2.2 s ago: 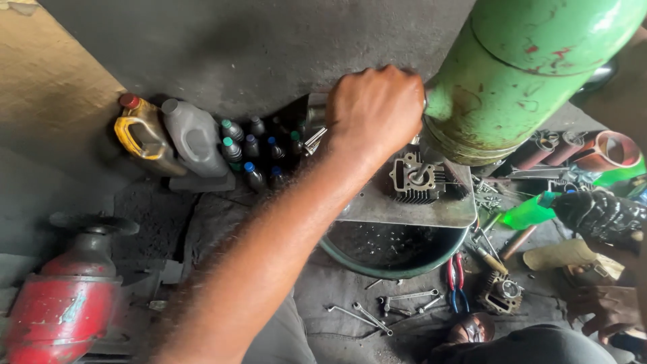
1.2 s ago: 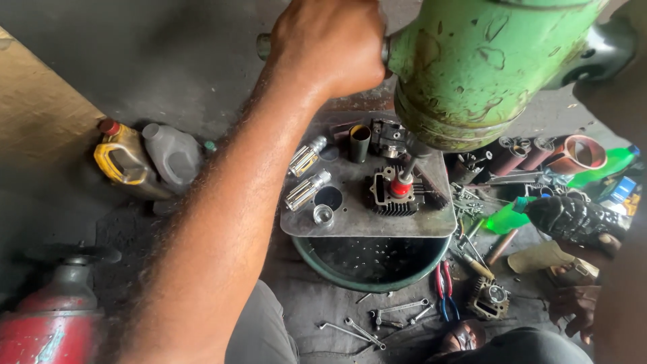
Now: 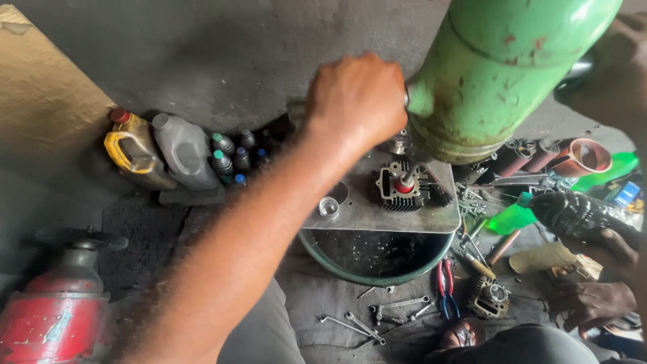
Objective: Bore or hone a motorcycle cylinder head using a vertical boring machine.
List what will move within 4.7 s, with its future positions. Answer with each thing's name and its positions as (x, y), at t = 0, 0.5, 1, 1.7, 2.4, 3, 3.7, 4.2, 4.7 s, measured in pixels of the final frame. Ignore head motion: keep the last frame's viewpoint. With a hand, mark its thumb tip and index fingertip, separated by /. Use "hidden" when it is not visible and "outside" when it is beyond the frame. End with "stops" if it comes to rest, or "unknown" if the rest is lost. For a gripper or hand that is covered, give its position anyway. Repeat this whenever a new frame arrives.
large green drill with side handles: (505, 66) (503, 53) (499, 60) (490, 71) (493, 54) (493, 56) (495, 74) (495, 63) (488, 65)
left hand: (378, 98)/(371, 108) (378, 47)/(380, 43) (371, 62)/(367, 71) (365, 86)/(364, 95) (373, 69)/(366, 64) (376, 70)/(373, 53) (386, 101)/(373, 117) (372, 61)/(368, 60) (364, 63)/(372, 49)

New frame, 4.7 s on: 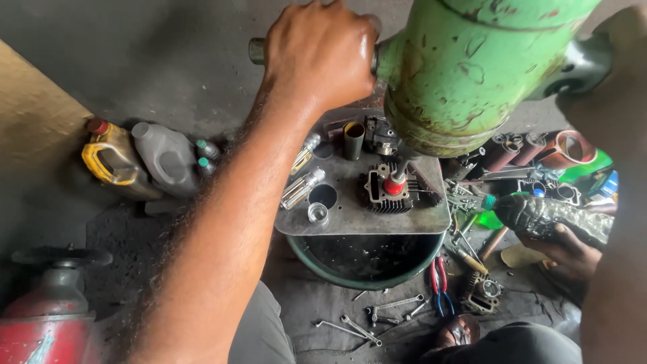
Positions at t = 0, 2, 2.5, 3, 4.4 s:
large green drill with side handles: (475, 61) (473, 68) (467, 76) (472, 58) (483, 70)
left hand: (349, 62)/(357, 48) (352, 70)/(354, 61) (348, 105)/(346, 121) (354, 73)/(347, 74) (371, 98)/(359, 120)
right hand: (569, 89)/(595, 44) (563, 94)/(586, 56) (529, 86)/(555, 72) (542, 216)/(514, 218) (544, 173)/(534, 166)

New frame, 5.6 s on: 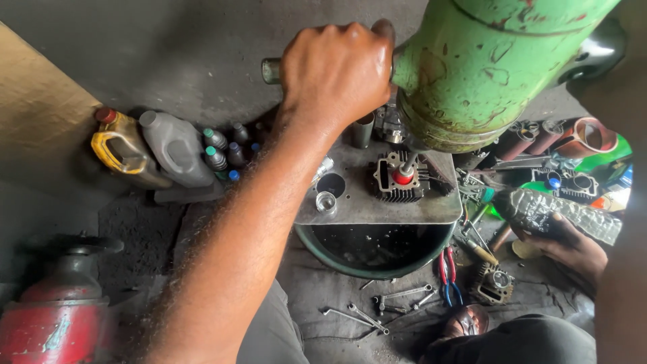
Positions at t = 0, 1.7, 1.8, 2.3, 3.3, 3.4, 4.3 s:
large green drill with side handles: (485, 61) (485, 59) (481, 62) (491, 68) (479, 55) (481, 52) (493, 48)
left hand: (367, 68)/(364, 50) (361, 74)/(358, 65) (357, 77)/(355, 71) (362, 103)/(360, 119) (359, 60)/(356, 62) (361, 58)/(357, 65) (373, 64)/(370, 52)
right hand: (561, 72)/(574, 35) (569, 92)/(601, 49) (564, 96)/(591, 56) (538, 79)/(566, 51) (553, 65)/(560, 23) (531, 73)/(549, 5) (526, 65)/(547, 9)

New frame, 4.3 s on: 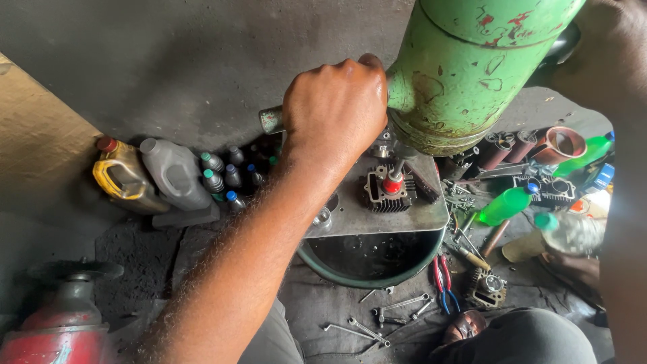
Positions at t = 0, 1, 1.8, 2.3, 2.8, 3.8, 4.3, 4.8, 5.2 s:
large green drill with side handles: (473, 63) (433, 68) (407, 74) (415, 97) stops
red-topped abrasive honing roll: (393, 183) (382, 206) (390, 193) (392, 190) (370, 217) (370, 235) (370, 247) stops
clear green-capped bottle of dark liquid: hidden hidden (432, 113) (432, 113) (432, 113) (485, 252) (496, 260) (490, 246) (494, 227)
right hand: (504, 81)/(519, 30) (474, 183)/(559, 117) (397, 199)/(398, 187) (404, 185)/(396, 166) (435, 130)/(460, 116) (470, 237)/(468, 228) (464, 243)/(460, 233) (458, 228)/(456, 224) (466, 215)/(464, 208)

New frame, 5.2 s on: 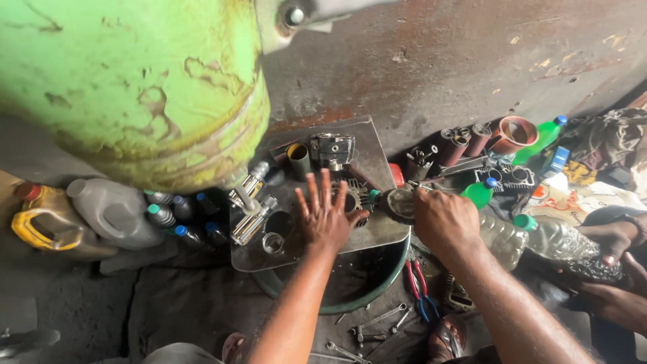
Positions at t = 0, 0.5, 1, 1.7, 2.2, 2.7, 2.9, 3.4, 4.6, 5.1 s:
clear green-capped bottle of dark liquid: (453, 222) (450, 234) (442, 241) (449, 235) (449, 229) (448, 227) (446, 234) (450, 249) (452, 223) (433, 208)
small silver piston: (273, 244) (273, 244) (273, 244) (272, 257) (338, 205) (339, 203) (332, 199) (335, 205) hidden (335, 197)
left hand: (369, 214)/(349, 182) (335, 204)/(334, 201) (326, 206)/(329, 211) (276, 270)/(280, 239) (347, 217)/(343, 191) (347, 213)/(346, 194) (342, 204)/(338, 187) (343, 182)/(341, 192) (351, 183)/(350, 177) (340, 203)/(342, 176)
right hand: (427, 212)/(425, 204) (420, 218)/(418, 210) (409, 222)/(411, 211) (408, 236)/(425, 200) (418, 218)/(412, 204) (418, 210)/(413, 202) (416, 215)/(414, 207) (424, 228)/(422, 215) (417, 221)/(426, 194) (412, 208)/(432, 174)

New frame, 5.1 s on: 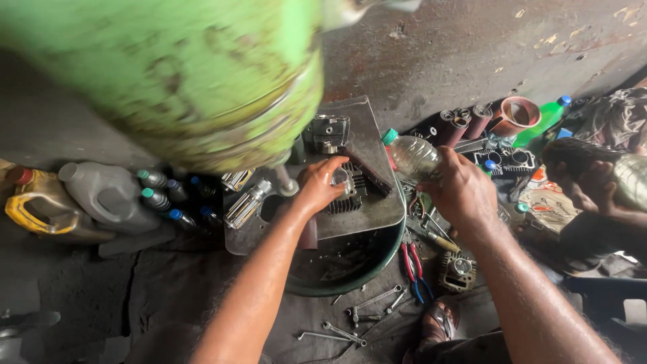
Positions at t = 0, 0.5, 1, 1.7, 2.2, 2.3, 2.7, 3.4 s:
clear green-capped bottle of dark liquid: (445, 180) (420, 185) (375, 117) (376, 110) stops
dark wooden stick: (368, 173) (368, 173) (368, 173) hidden hidden hidden (374, 171) (319, 161)
left hand: (344, 185)/(347, 158) (339, 183)/(348, 156) (345, 186)/(353, 168) (357, 191)/(347, 174) (348, 160)/(334, 149) (348, 169)/(335, 156) (345, 199)/(337, 179) (375, 186)/(362, 163)
right hand: (418, 188)/(439, 152) (410, 187)/(432, 151) (371, 133)/(404, 114) (356, 179)/(357, 164) (379, 156)/(376, 144) (369, 170)/(381, 159) (399, 201)/(407, 192) (356, 176)/(364, 153)

